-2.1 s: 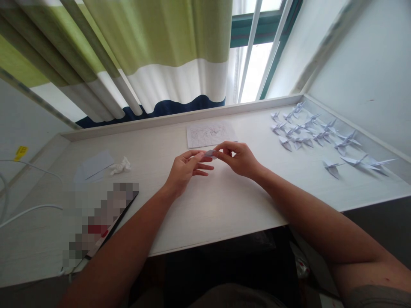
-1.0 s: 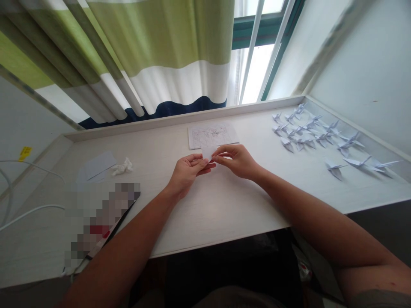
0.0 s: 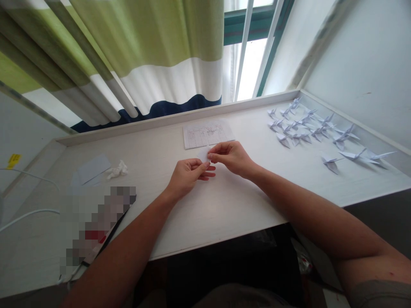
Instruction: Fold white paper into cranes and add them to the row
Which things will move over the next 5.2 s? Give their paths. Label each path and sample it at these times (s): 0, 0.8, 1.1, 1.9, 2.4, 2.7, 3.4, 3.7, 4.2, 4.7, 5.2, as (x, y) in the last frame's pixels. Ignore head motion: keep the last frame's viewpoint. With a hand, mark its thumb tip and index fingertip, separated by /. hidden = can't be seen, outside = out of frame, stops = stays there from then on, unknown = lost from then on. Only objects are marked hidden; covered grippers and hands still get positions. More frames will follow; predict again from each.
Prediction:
small folded white paper: (204, 155) (203, 153) (203, 154) (203, 153) (203, 153) (202, 154) (206, 155) (208, 163) (210, 167) (213, 165) (207, 155)
right hand: (206, 157)/(210, 157) (205, 156)/(207, 155) (205, 154)/(206, 157) (205, 154)/(206, 157) (207, 150)/(211, 158) (207, 151)/(212, 159) (205, 159)/(209, 155) (208, 161)/(206, 157) (207, 163)/(208, 163) (209, 159)/(209, 163) (207, 157)/(205, 148)

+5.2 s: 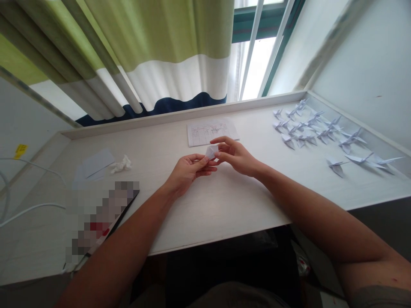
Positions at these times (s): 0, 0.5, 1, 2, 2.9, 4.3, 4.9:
small folded white paper: (211, 152) (213, 153) (211, 156) (213, 161) (213, 160) (208, 153) (209, 151)
left hand: (213, 156)/(212, 161) (217, 159)/(215, 162) (220, 162)/(214, 155) (212, 153)/(216, 163) (216, 157)/(213, 161) (216, 162)/(210, 154) (216, 161)/(209, 158)
right hand: (212, 154)/(210, 145) (213, 154)/(219, 145) (209, 154)/(211, 154) (208, 158)/(211, 158) (210, 154)/(207, 155) (209, 154)/(209, 150) (210, 153)/(211, 151)

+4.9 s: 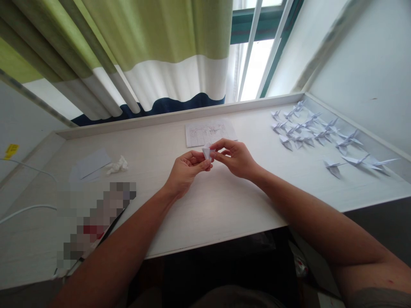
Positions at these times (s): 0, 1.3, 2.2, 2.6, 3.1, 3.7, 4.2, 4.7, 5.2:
small folded white paper: (207, 152) (209, 154) (216, 156) (211, 152) (208, 156) stops
left hand: (214, 162)/(207, 159) (218, 161)/(210, 159) (221, 167)/(216, 164) (217, 161)/(212, 159) (211, 154)/(211, 160) (212, 155)/(209, 161) (205, 150)/(208, 158) (210, 155)/(207, 159) (213, 161)/(207, 156)
right hand: (207, 154)/(209, 152) (209, 153)/(214, 152) (209, 158)/(210, 143) (215, 139)/(212, 146) (206, 155)/(209, 160) (206, 157)/(207, 159) (207, 156)/(208, 160) (205, 157)/(207, 158) (209, 158)/(212, 155)

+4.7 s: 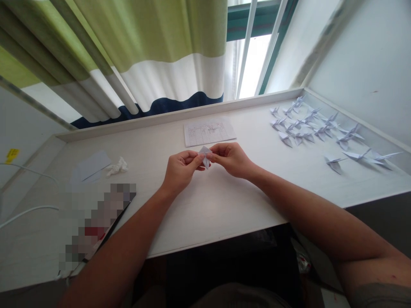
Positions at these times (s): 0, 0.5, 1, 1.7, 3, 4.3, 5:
left hand: (209, 155)/(206, 158) (211, 160)/(206, 155) (215, 164)/(210, 163) (216, 167)/(208, 162) (210, 158)/(205, 162) (208, 152)/(205, 158) (208, 153)/(207, 159)
right hand: (204, 156)/(206, 158) (208, 157)/(211, 154) (209, 158)/(212, 160) (207, 157)/(210, 157) (206, 159)/(212, 153) (204, 155)/(211, 151) (205, 157)/(211, 150)

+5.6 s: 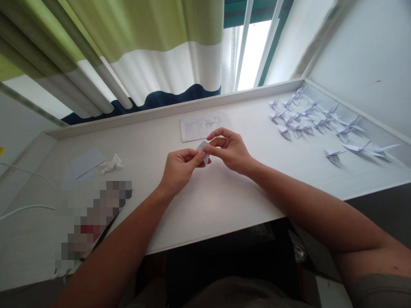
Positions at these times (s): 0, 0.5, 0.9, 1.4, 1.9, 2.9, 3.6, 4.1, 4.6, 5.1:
left hand: (210, 151)/(208, 157) (213, 151)/(215, 158) (213, 153)/(214, 158) (211, 153)/(212, 162) (212, 152)/(211, 158) (215, 164)/(211, 153) (209, 151)/(211, 156) (205, 150)/(200, 147) (209, 152)/(205, 155) (207, 149)/(194, 148)
right hand: (202, 150)/(209, 141) (204, 144)/(212, 138) (204, 145)/(211, 139) (204, 145)/(211, 138) (203, 148)/(208, 140) (205, 143)/(211, 137) (201, 149)/(205, 151) (199, 151)/(204, 154) (200, 148)/(209, 149) (203, 143)/(205, 148)

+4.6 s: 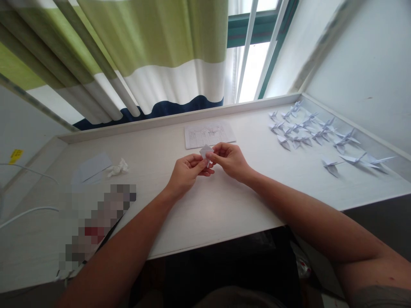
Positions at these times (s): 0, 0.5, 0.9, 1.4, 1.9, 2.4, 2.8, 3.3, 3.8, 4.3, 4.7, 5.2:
left hand: (213, 159)/(208, 162) (210, 157)/(198, 156) (205, 153)/(204, 156) (210, 158)/(207, 160) (212, 161)/(208, 163) (211, 161)/(213, 167) (212, 163)/(218, 167) (214, 166)/(216, 173) (204, 153)/(204, 156) (201, 151)/(202, 156) (201, 154)/(200, 157) (205, 155)/(204, 153)
right hand: (204, 155)/(212, 156) (207, 152)/(209, 155) (205, 158)/(208, 152) (206, 156)/(207, 157) (206, 156)/(210, 154) (206, 154)/(209, 153) (207, 159)/(213, 162) (205, 160)/(210, 163) (209, 150)/(213, 151) (202, 160)/(202, 153) (206, 158)/(201, 155) (205, 159)/(208, 161)

